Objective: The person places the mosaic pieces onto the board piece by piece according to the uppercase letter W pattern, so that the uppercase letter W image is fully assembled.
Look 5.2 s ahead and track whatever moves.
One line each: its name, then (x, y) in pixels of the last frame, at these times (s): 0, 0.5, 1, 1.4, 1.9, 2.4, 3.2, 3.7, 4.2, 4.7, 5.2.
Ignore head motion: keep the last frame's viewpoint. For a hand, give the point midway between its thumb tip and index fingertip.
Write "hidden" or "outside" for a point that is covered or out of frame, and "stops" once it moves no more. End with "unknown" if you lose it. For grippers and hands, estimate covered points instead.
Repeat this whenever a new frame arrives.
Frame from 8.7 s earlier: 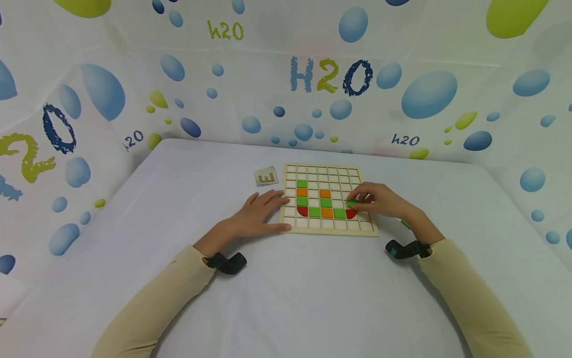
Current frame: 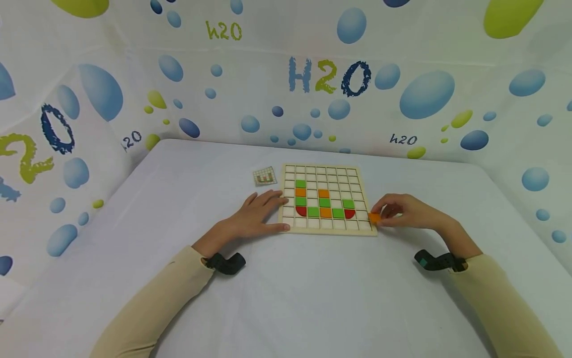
orange square mosaic tile: (375, 218) (363, 203) (356, 195) (352, 191) (345, 189) stops
right hand: (368, 219) (357, 203) (350, 197) (345, 192) (340, 192) (338, 192) (341, 195) (345, 196) (352, 200) (363, 204) (374, 207)

